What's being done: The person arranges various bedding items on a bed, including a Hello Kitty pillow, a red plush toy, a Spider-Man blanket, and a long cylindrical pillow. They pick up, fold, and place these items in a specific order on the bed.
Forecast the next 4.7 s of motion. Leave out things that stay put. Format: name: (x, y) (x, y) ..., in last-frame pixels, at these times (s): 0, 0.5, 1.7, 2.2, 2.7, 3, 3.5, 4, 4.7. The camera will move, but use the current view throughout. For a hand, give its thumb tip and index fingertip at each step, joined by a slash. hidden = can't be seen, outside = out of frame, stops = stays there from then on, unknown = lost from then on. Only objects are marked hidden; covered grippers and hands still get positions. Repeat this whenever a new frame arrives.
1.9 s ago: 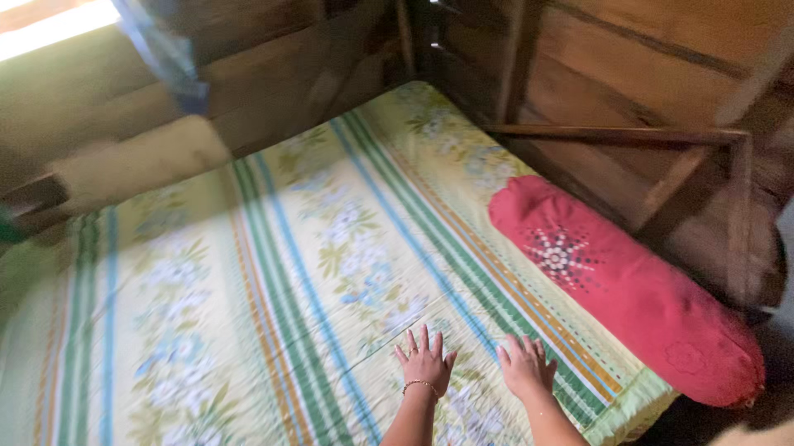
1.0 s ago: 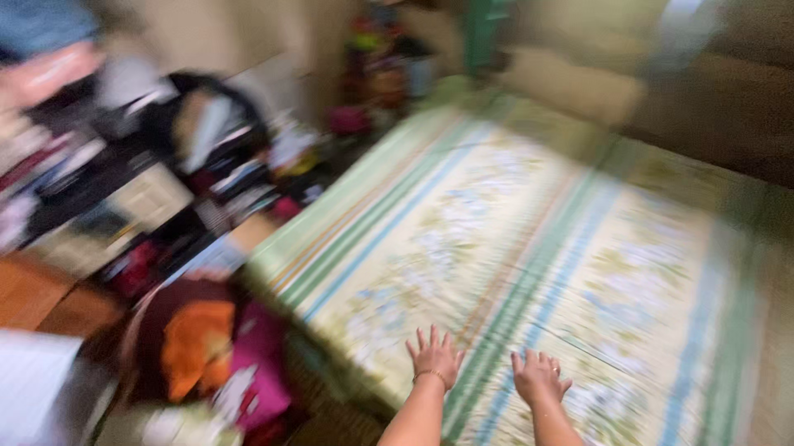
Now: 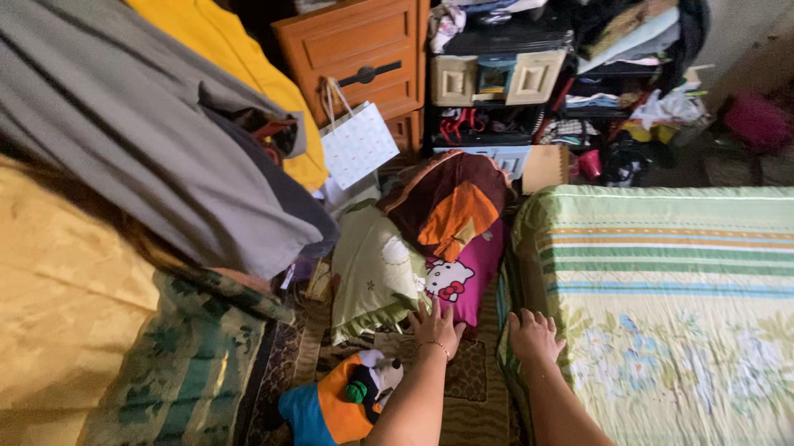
pale green ruffled pillow: (376, 273) (376, 273) (376, 273) (376, 273) (376, 273) (362, 279) (381, 287) (403, 296) (456, 297)
left hand: (463, 325)/(447, 304) (451, 318)/(433, 306) (415, 315)/(405, 301) (395, 305)/(383, 293) (382, 297)/(371, 289) (373, 293)/(367, 290) (363, 294)/(360, 293) (367, 311)/(375, 313) (412, 309)/(421, 313)
right hand: (512, 316)/(525, 309) (472, 304)/(481, 297) (445, 312)/(455, 301) (423, 296)/(434, 285) (383, 283)/(409, 269) (392, 276)/(407, 270) (402, 254)/(405, 251) (424, 257)/(424, 249) (504, 279)/(502, 264)

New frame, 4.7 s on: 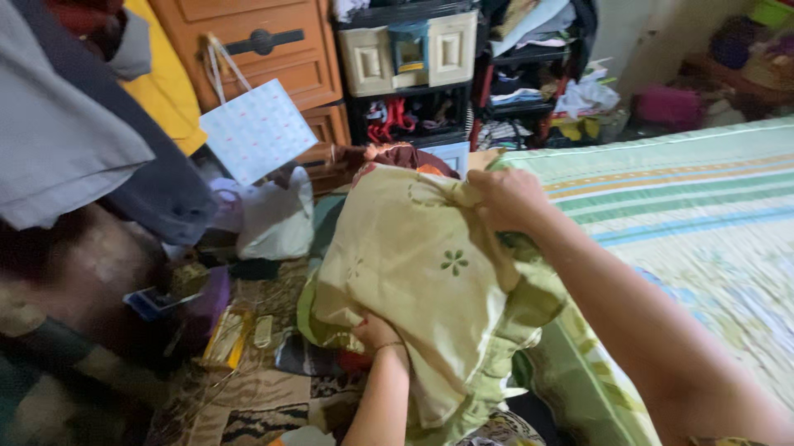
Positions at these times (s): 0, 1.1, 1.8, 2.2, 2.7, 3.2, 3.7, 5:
pale green ruffled pillow: (422, 285) (755, 276) (619, 256) stops
brown and orange cloth: (403, 161) (403, 161) (403, 161) (403, 161) (403, 161) (432, 159) (430, 113) (612, 135)
left hand: (362, 308)/(377, 315) (681, 214)/(649, 200) (655, 281)/(636, 256) (530, 263)/(517, 248) (411, 272)/(394, 264) (439, 213)/(405, 207) (448, 104)/(449, 108) (575, 160)/(564, 163)
right hand: (483, 207)/(476, 188) outside outside (608, 246)/(609, 234) (456, 264)/(468, 263) (457, 228)/(457, 239) (478, 184)/(460, 193) (695, 163)/(728, 138)

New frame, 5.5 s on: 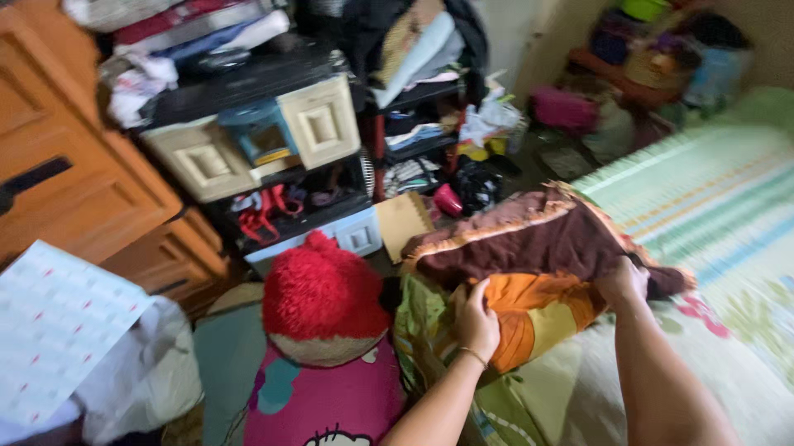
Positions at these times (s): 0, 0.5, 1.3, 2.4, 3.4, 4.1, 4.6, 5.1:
red plush bird toy: (325, 301) (325, 301) (319, 310) (729, 265) outside stops
pink Hello Kitty pillow: (325, 403) (325, 403) (325, 403) (325, 403) (325, 403) (325, 403) (325, 403) (336, 415)
left hand: (487, 309)/(485, 279) (410, 345)/(402, 330) (308, 424)/(280, 424) (594, 291)/(588, 256) (547, 355)/(540, 328) (380, 430)/(369, 406) (334, 407)/(319, 392) (288, 414)/(258, 421)
right hand: (593, 273)/(606, 266) (504, 265)/(513, 267) (340, 338)/(347, 312) outside (632, 307)/(626, 294) (402, 407)/(399, 394) (383, 400)/(393, 391) (384, 394)/(400, 398)

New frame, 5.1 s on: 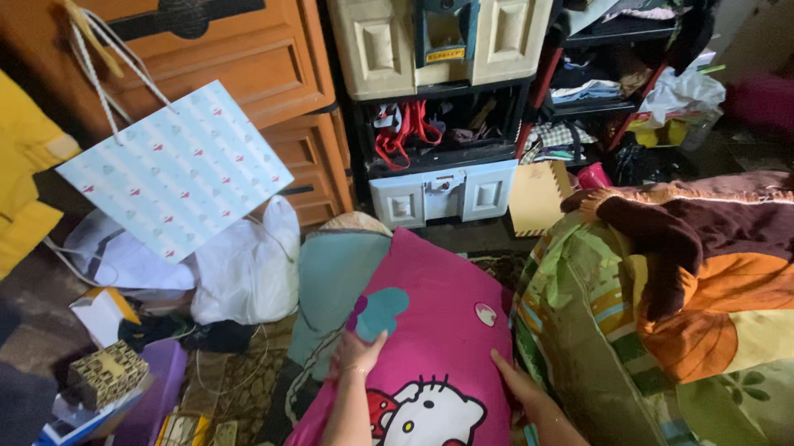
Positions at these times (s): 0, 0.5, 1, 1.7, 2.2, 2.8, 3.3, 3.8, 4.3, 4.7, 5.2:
pink Hello Kitty pillow: (422, 359) (433, 359) (443, 431) outside outside outside outside stops
Spider-Man blanket: (329, 304) (329, 304) (329, 304) (329, 304) (329, 304) (329, 304) (329, 304) (329, 304) (329, 304) (382, 384) (409, 416)
left hand: (384, 337)/(352, 335) (396, 341)/(384, 339) (390, 338)/(381, 327) (704, 406)/(633, 345) outside outside outside/(571, 412) outside outside (375, 411)/(388, 403) outside
right hand: (493, 351)/(502, 365) (499, 374)/(496, 370) (518, 365)/(522, 367) outside outside outside outside (504, 443)/(498, 420) outside (472, 401)/(459, 375) (557, 418)/(546, 415)

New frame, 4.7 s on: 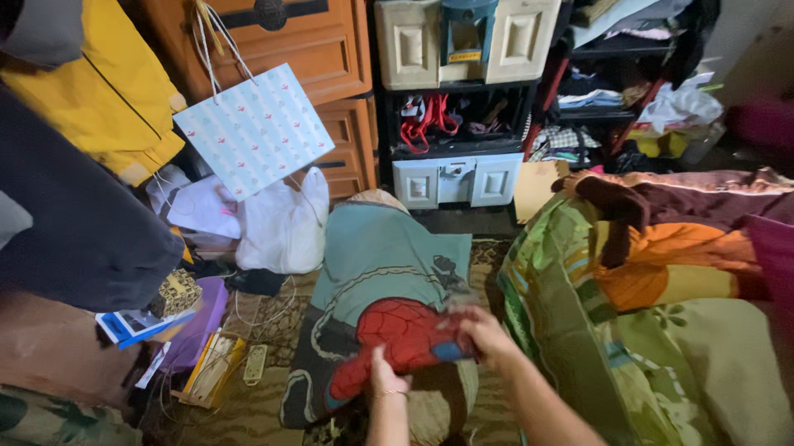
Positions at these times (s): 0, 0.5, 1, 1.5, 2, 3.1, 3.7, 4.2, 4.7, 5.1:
Spider-Man blanket: (387, 316) (407, 314) (409, 306) (408, 293) (404, 293) (550, 62) (714, 178) (679, 218) (694, 214) (657, 190)
left hand: (380, 340)/(390, 337) (316, 353)/(292, 366) (342, 272)/(323, 271) (372, 286)/(354, 282) (345, 311)/(355, 325) outside (684, 131)/(661, 131) (651, 232)/(669, 262) (684, 203)/(669, 185) (660, 222)/(647, 200)
right hand: (460, 329)/(452, 311) (523, 322)/(515, 321) (522, 281)/(516, 282) (460, 294)/(475, 279) (457, 326)/(449, 309) (717, 54)/(715, 17) outside (789, 206)/(793, 203) (706, 201)/(733, 192) (685, 214)/(718, 204)

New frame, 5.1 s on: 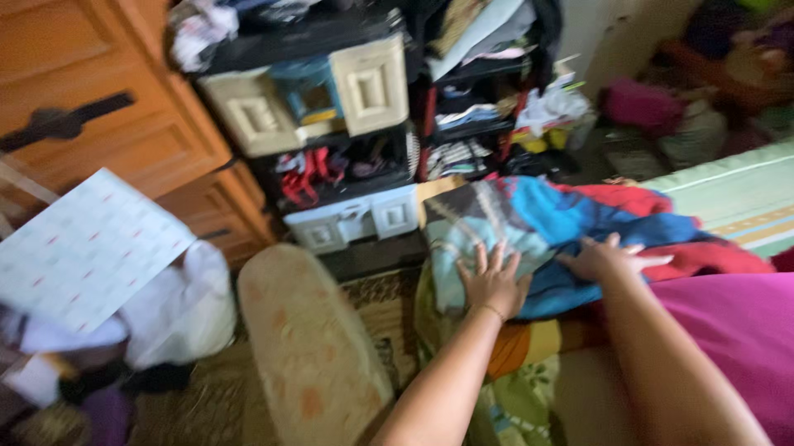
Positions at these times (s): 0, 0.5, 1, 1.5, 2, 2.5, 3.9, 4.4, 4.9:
long beige bolster pillow: (313, 353) (313, 353) (313, 353) (313, 353) (308, 372) (354, 420) outside outside outside
left hand: (529, 278)/(516, 252) (419, 349)/(398, 323) outside outside (360, 426)/(339, 427) (353, 441)/(328, 417) outside outside outside
right hand: (555, 256)/(583, 237) (454, 289)/(468, 267) (379, 407)/(395, 397) (377, 419)/(390, 424) outside/(351, 428) outside/(399, 436) unknown

